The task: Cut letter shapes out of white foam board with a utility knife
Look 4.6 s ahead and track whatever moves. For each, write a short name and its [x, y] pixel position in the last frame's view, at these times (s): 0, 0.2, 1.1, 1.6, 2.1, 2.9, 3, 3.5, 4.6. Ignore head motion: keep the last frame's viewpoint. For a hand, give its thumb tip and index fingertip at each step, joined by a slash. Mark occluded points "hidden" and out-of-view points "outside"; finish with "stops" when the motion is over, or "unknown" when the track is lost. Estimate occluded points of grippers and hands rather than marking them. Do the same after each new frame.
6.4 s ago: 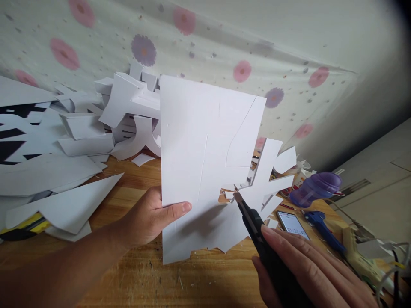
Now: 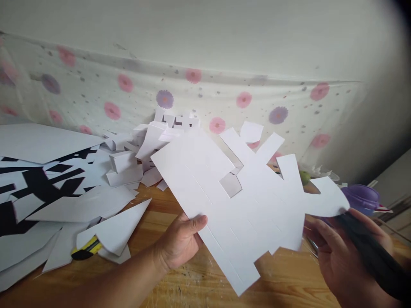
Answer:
white foam board with cut letter shapes: [247, 201] [245, 204] [260, 208] [276, 219] [251, 190] [257, 187] [258, 188] stops
black utility knife: [371, 252] [389, 240] [376, 249] [392, 239] [409, 286] [323, 285] [323, 285] [318, 288] [308, 290]
left hand: [207, 216]/[215, 203] [203, 207]/[206, 191] [196, 199]/[201, 183] [210, 216]/[209, 211] [205, 201]/[203, 193] [204, 203]/[203, 193] [205, 203]/[204, 195] [206, 206]/[204, 197] [205, 207]/[205, 199]
right hand: [320, 214]/[349, 204] [358, 210]/[355, 200] [315, 216]/[330, 211] [327, 213]/[343, 203] [334, 240]/[343, 228] [285, 253]/[291, 231] [285, 253]/[292, 231] [281, 255]/[288, 234] [278, 257]/[284, 237]

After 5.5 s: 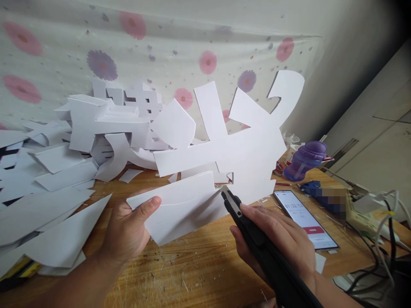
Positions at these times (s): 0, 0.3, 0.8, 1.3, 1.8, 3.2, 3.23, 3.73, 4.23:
white foam board with cut letter shapes: [224, 161] [224, 161] [226, 160] [219, 159] [220, 159] [209, 147] [208, 147] [216, 153] [217, 157]
black utility knife: [266, 251] [263, 252] [300, 243] [271, 269] [224, 239] [224, 239] [224, 239] [224, 242] [280, 279]
left hand: [160, 196]/[163, 184] [160, 193]/[162, 179] [160, 194]/[161, 180] [158, 189]/[158, 180] [158, 188]/[161, 181] [148, 182]/[152, 176] [148, 182]/[151, 176] [151, 185]/[156, 177] [155, 185]/[158, 175]
right hand: [237, 227]/[240, 209] [235, 226]/[237, 211] [243, 218]/[248, 203] [256, 262]/[252, 244] [242, 228]/[227, 217] [264, 222]/[264, 236] [264, 222]/[264, 236] [230, 231]/[211, 224] [265, 278]/[270, 277]

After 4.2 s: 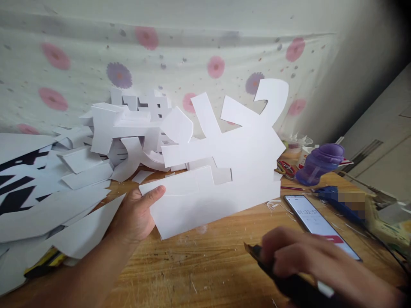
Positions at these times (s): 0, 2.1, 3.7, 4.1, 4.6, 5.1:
white foam board with cut letter shapes: [225, 160] [241, 183] [237, 181] [247, 182] [245, 182] [231, 174]
black utility knife: [292, 284] [295, 264] hidden [261, 231] [245, 228] [258, 222]
left hand: [165, 187]/[169, 177] [179, 199]/[176, 194] [179, 199]/[178, 193] [178, 209]/[182, 197] [182, 207]/[187, 199] [177, 195]/[180, 190]
right hand: [276, 284]/[282, 283] [280, 267]/[259, 247] unknown

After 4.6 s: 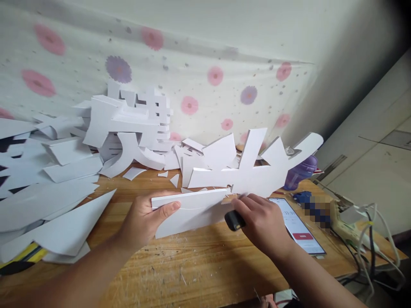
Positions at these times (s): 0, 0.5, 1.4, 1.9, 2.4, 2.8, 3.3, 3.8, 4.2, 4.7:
white foam board with cut letter shapes: [238, 181] [227, 173] [223, 164] [226, 170] [232, 182] stops
black utility knife: [236, 220] [247, 215] [241, 231] [305, 244] [238, 237] [233, 232] [243, 231] [255, 232] [247, 236] [250, 235]
left hand: [179, 202]/[184, 194] [176, 189]/[178, 186] [170, 184]/[171, 175] [174, 188]/[176, 185] [180, 201]/[183, 197] [179, 200]/[183, 197] [176, 202]/[182, 196] [175, 201]/[181, 192] stops
right hand: [244, 207]/[236, 211] [244, 210]/[233, 198] [237, 219]/[233, 227] [277, 250]/[267, 216] [250, 264]/[236, 240] [244, 253]/[231, 233] [255, 249]/[242, 226] [267, 261]/[250, 224] [263, 265]/[247, 243] [260, 260]/[242, 229]

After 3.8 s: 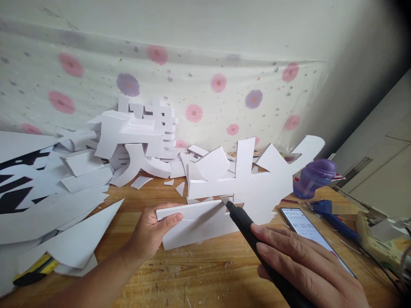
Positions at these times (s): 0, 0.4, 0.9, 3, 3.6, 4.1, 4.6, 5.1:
white foam board with cut letter shapes: [238, 190] [237, 190] [238, 190] [237, 193] [234, 192] [226, 197] [222, 195] [222, 194]
black utility knife: [265, 255] [255, 261] [259, 260] hidden hidden [271, 252] [238, 245] [235, 244]
left hand: [179, 214]/[185, 204] [181, 213]/[187, 205] [180, 213]/[186, 205] [182, 215]/[185, 212] [178, 207]/[184, 204] [180, 203]/[182, 207] stops
right hand: [281, 293]/[259, 246] [276, 299]/[256, 270] [272, 293]/[250, 251] unknown

